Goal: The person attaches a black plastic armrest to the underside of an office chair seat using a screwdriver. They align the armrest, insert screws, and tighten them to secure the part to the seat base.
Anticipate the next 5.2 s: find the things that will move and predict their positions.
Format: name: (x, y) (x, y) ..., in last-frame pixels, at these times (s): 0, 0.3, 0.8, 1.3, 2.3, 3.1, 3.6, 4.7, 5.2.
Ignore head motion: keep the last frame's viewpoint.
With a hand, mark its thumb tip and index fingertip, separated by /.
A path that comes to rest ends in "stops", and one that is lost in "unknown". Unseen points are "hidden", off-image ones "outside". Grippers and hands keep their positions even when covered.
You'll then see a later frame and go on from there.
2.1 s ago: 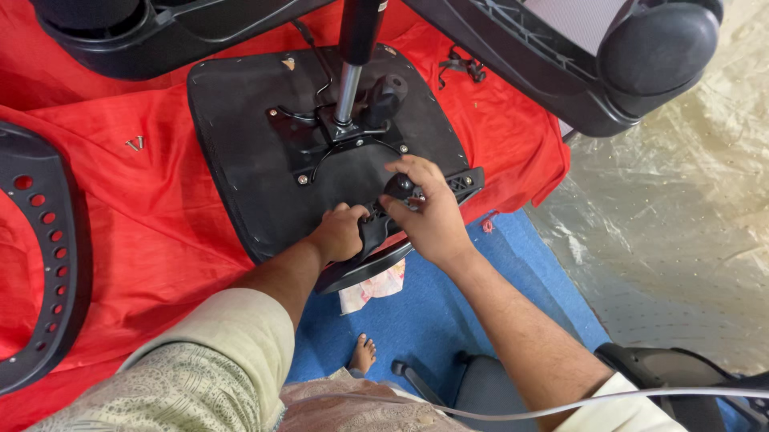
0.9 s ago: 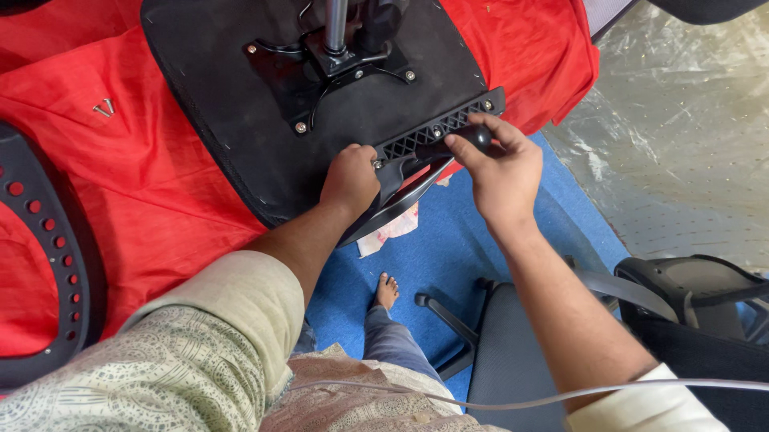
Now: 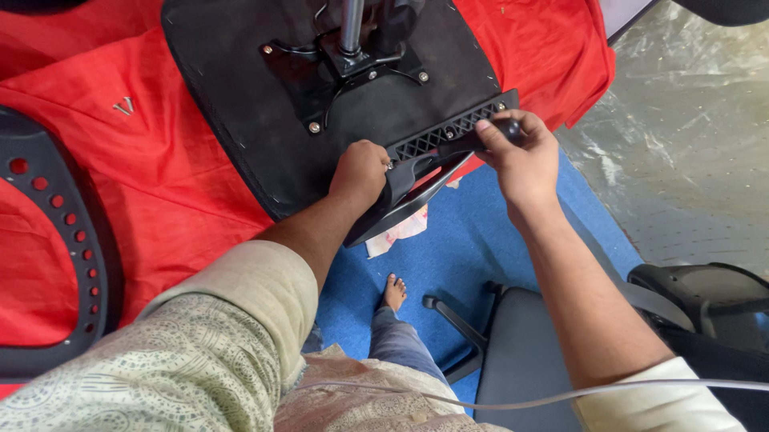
black-handled screwdriver: (463, 144) (468, 149) (457, 179) (460, 182) (389, 159) (452, 137) (509, 102) (478, 94) (480, 98)
long silver screw: (389, 166) (391, 163) (390, 163) (372, 155) hidden (200, 218) stops
left hand: (383, 165)/(389, 161) (385, 163)/(390, 160) (394, 170)/(388, 168) (368, 146)/(363, 147) (201, 207)/(207, 204) (289, 163)/(287, 143) (418, 158)/(425, 130) (412, 169)/(418, 129) (413, 167)/(422, 134)
right hand: (483, 125)/(493, 119) (513, 126)/(509, 132) (508, 172)/(498, 180) (514, 182)/(495, 189) (442, 133)/(435, 143) (495, 108)/(494, 119) (543, 74)/(550, 83) (489, 83)/(496, 47) (489, 95)/(489, 59)

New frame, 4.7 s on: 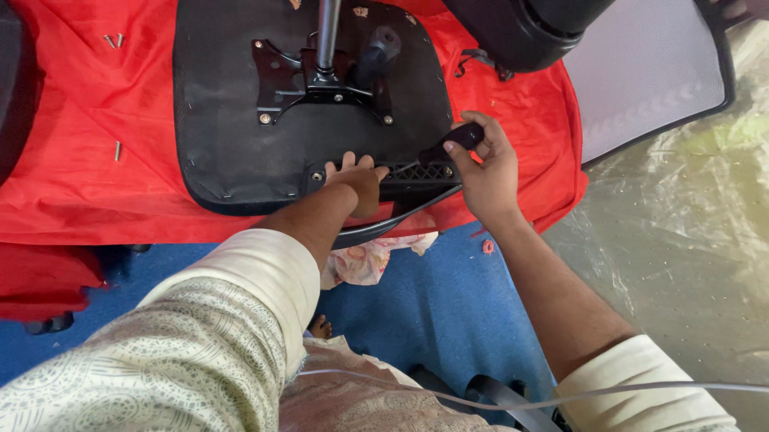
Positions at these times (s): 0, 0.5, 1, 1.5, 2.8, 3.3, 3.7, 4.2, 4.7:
black-handled screwdriver: (435, 152) (431, 155) (432, 152) (421, 155) (408, 157) (431, 151) (448, 148) (447, 150) (426, 143)
left hand: (363, 204)/(388, 172) (367, 203)/(392, 178) (368, 199)/(387, 183) (390, 191)/(388, 182) (402, 188)/(405, 183) (415, 185)/(409, 165) (415, 177)/(417, 156) (419, 176)/(414, 152) (384, 189)/(385, 163)
right hand: (448, 146)/(462, 115) (441, 156)/(447, 122) (437, 154)/(444, 115) (409, 165)/(423, 127) (398, 175)/(399, 139) (417, 157)/(425, 121) (433, 150)/(438, 128) (444, 156)/(439, 121) (428, 149)/(416, 115)

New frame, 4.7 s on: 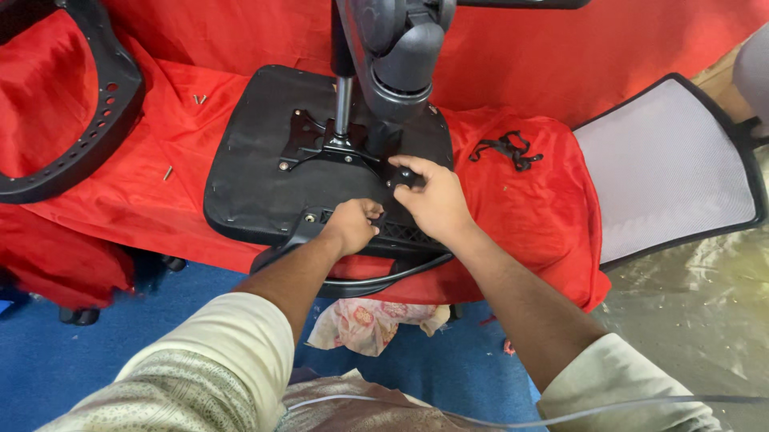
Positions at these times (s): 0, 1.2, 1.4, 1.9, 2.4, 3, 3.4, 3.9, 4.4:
black wheeled chair base: (379, 30) (408, 26) (389, 15) outside outside (463, 52) stops
left hand: (374, 230)/(380, 209) (390, 96)/(341, 64) (354, 57)/(343, 47) (365, 53)/(344, 48) (348, 105)/(341, 92) (353, 236)/(372, 223) (355, 238)/(377, 216) (352, 239)/(378, 221) (374, 227)/(382, 208)
right hand: (398, 190)/(392, 163) (395, 185)/(400, 165) (397, 185)/(399, 166) (397, 180)/(401, 162) (395, 183)/(408, 160) (407, 184)/(403, 157) (402, 177)/(399, 149) (394, 181)/(387, 149) (400, 181)/(392, 148)

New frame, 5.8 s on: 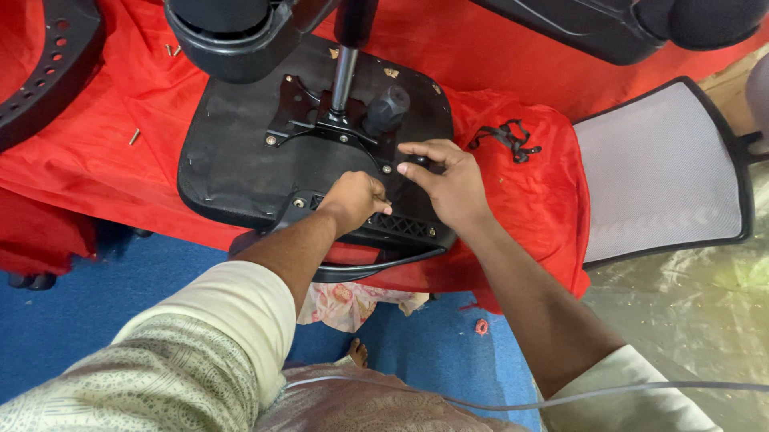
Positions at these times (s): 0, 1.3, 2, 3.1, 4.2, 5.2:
left hand: (389, 210)/(385, 201) (397, 202)/(405, 166) (395, 196)/(400, 186) (403, 214)/(405, 191) (400, 212)/(402, 194) (392, 221)/(404, 203)
right hand: (404, 173)/(404, 147) (411, 177)/(411, 143) (407, 172)/(409, 145) (401, 177)/(406, 151) (404, 178)/(417, 150) (394, 189)/(394, 156)

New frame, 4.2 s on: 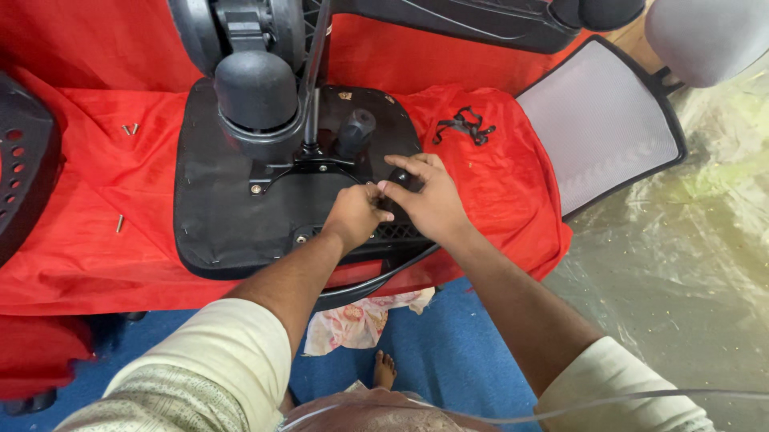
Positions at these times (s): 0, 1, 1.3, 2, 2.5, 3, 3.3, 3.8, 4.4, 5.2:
black-handled screwdriver: (394, 188) (382, 194) (385, 197) (380, 198) (386, 185) stops
left hand: (388, 217)/(385, 201) (384, 227)/(389, 208) (383, 230)/(379, 219) (375, 229)/(370, 212) (385, 226)/(378, 205) (383, 221)/(380, 201) (384, 220)/(387, 200) (388, 225)/(377, 204) stops
right hand: (386, 187)/(389, 158) (380, 200)/(370, 170) (370, 201)/(365, 177) (368, 198)/(364, 180) (375, 192)/(373, 165) (382, 193)/(371, 160) (377, 190)/(373, 159) (382, 189)/(379, 167) (375, 192)/(370, 167) (375, 193)/(372, 163)

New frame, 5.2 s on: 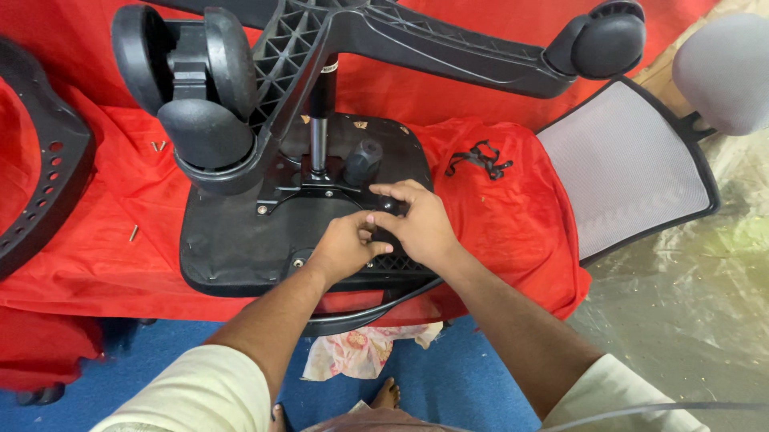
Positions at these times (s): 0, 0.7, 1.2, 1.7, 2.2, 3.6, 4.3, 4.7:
black-handled screwdriver: (383, 212) (387, 212) (387, 214) (405, 215) (399, 220) (399, 215) (403, 220) (404, 221)
left hand: (385, 247)/(383, 228) (387, 249)/(389, 228) (364, 261)/(370, 240) (345, 270)/(363, 251) (346, 270)/(364, 250) (348, 260)/(366, 248) (361, 254)/(364, 250) (360, 252)/(365, 250)
right hand: (375, 221)/(375, 191) (375, 222)/(375, 188) (380, 224)/(387, 188) (409, 207)/(416, 184) (402, 210)/(408, 188) (401, 202)/(414, 187) (408, 198)/(427, 201) (408, 197)/(428, 199)

